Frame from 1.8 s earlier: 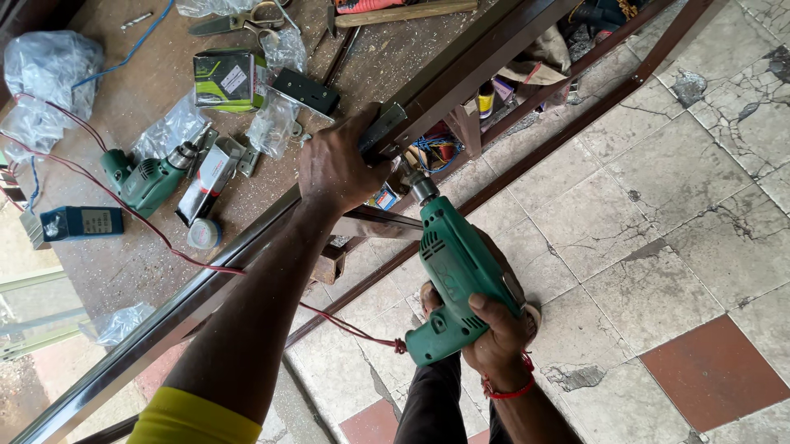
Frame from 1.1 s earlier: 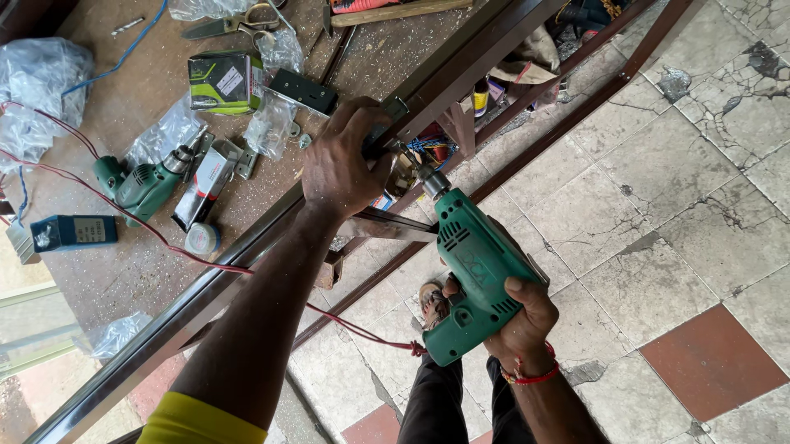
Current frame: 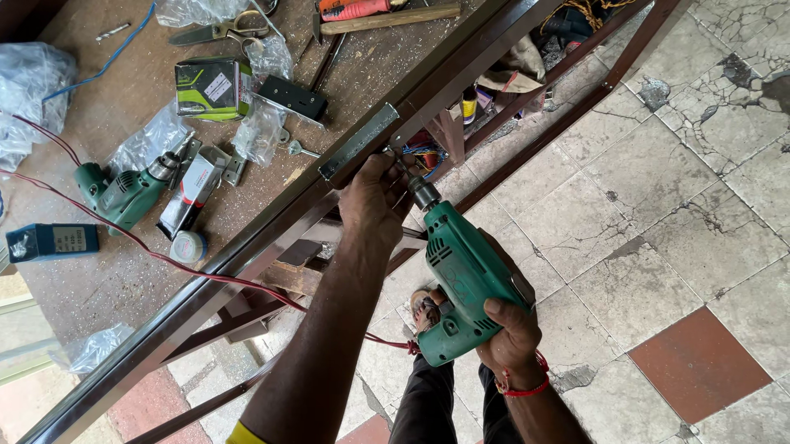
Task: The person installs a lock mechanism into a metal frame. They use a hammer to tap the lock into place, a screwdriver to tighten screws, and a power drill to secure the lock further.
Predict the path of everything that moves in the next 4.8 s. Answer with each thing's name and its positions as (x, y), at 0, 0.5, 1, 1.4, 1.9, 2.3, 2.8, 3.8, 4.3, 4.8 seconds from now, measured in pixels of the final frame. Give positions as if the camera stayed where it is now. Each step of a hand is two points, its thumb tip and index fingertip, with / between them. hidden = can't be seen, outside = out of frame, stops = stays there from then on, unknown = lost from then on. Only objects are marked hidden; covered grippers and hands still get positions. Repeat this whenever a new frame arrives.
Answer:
left hand: (387, 157)/(391, 156) (391, 157)/(392, 161) (366, 176)/(347, 147) (391, 165)/(355, 136) (390, 152)/(363, 131) (389, 151)/(363, 131) (389, 149)/(363, 129) (386, 155)/(363, 128) stops
right hand: (492, 304)/(477, 246) (486, 305)/(474, 249) (482, 309)/(463, 246) (493, 301)/(467, 237) (498, 299)/(468, 240) (498, 301)/(470, 242) (492, 300)/(466, 242) (492, 299)/(479, 231) (487, 292)/(475, 238) (490, 288)/(466, 231)

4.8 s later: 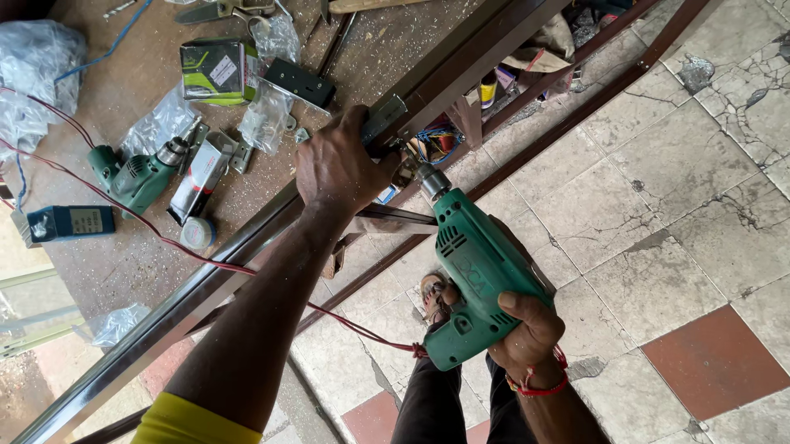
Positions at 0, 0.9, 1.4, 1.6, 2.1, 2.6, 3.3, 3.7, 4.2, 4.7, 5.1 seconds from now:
green corded power drill: (479, 271) (473, 277) (474, 277) (474, 273) (490, 284) (487, 285) (512, 273) (516, 266) (518, 274) (506, 281) (496, 299)
left hand: (391, 150)/(368, 122) (390, 146)/(372, 109) (394, 139)/(399, 131) (393, 144)/(396, 145) (398, 143)/(402, 145) (402, 143)/(397, 144) (411, 111)/(418, 118) (423, 113)/(435, 116) (413, 121)/(424, 120) (415, 157)/(420, 151) (403, 160)/(409, 166)
right hand: (507, 297)/(480, 233) (498, 309)/(484, 243) (491, 310)/(483, 239) (486, 313)/(484, 235) (509, 306)/(478, 235) (508, 328)/(497, 255) (530, 317)/(528, 244) (531, 317)/(533, 230) (535, 325)/(533, 236) (524, 328)/(514, 245) (520, 342)/(502, 260)

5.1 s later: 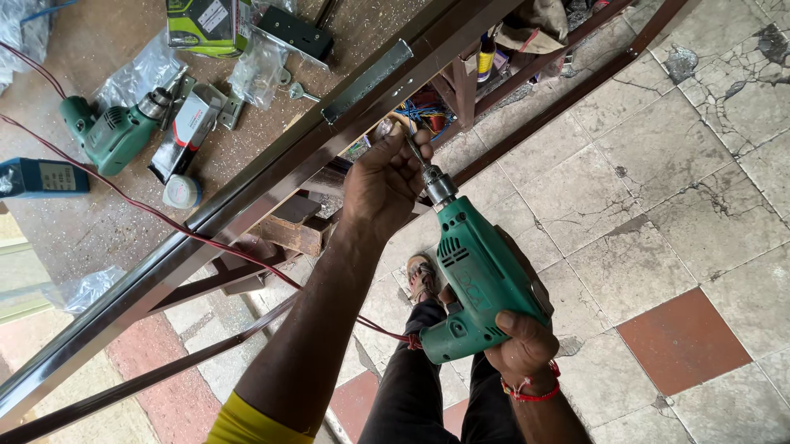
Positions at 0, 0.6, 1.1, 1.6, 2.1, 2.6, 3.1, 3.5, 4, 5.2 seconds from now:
green corded power drill: (481, 274) (479, 247) (474, 227) (479, 225) (474, 224) (470, 228) (474, 234) (481, 234) (498, 214) (477, 224)
left hand: (395, 130)/(402, 136) (404, 109)/(414, 110) (394, 98)/(402, 97) (393, 100)/(402, 97) (395, 100)/(406, 98) (432, 126)/(446, 131) (470, 130)/(473, 156) (470, 134)/(472, 151) (477, 119)/(480, 140) (475, 131)/(478, 145)
right hand: (503, 317)/(490, 236) (493, 289)/(488, 210) (488, 265)/(483, 194) (494, 259)/(481, 190) (492, 263)/(483, 191) (470, 269)/(480, 194) (476, 276)/(489, 203) (481, 278)/(490, 198) (506, 256)/(486, 197) (477, 270)/(500, 184)

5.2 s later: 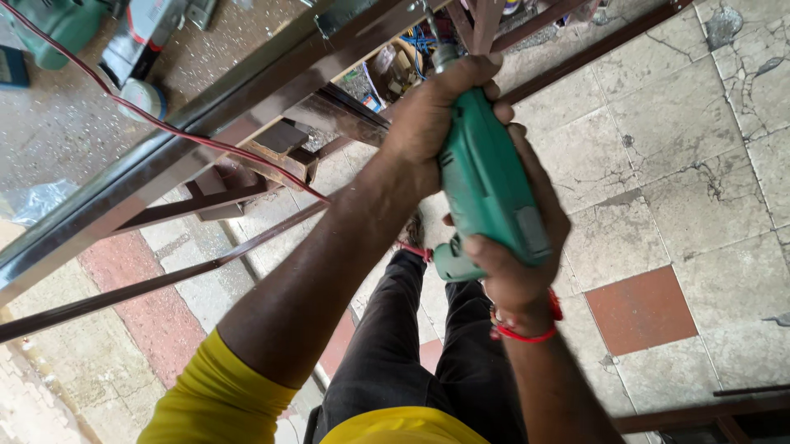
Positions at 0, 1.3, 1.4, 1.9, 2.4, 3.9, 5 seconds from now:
green corded power drill: (486, 183) (490, 185) (486, 190) (421, 194) (363, 191) (471, 206) (502, 218)
left hand: (496, 69)/(496, 89) (494, 72)/(490, 93) (495, 73)/(491, 95) (448, 94)/(447, 108) (401, 102)/(404, 115) (407, 31)/(418, 29) (419, 11)/(435, 15)
right hand: (483, 237)/(518, 138) (492, 230)/(488, 161) (493, 234)/(489, 160) (396, 246)/(460, 160) (329, 240)/(406, 173) (484, 254)/(486, 160) (502, 276)/(526, 177)

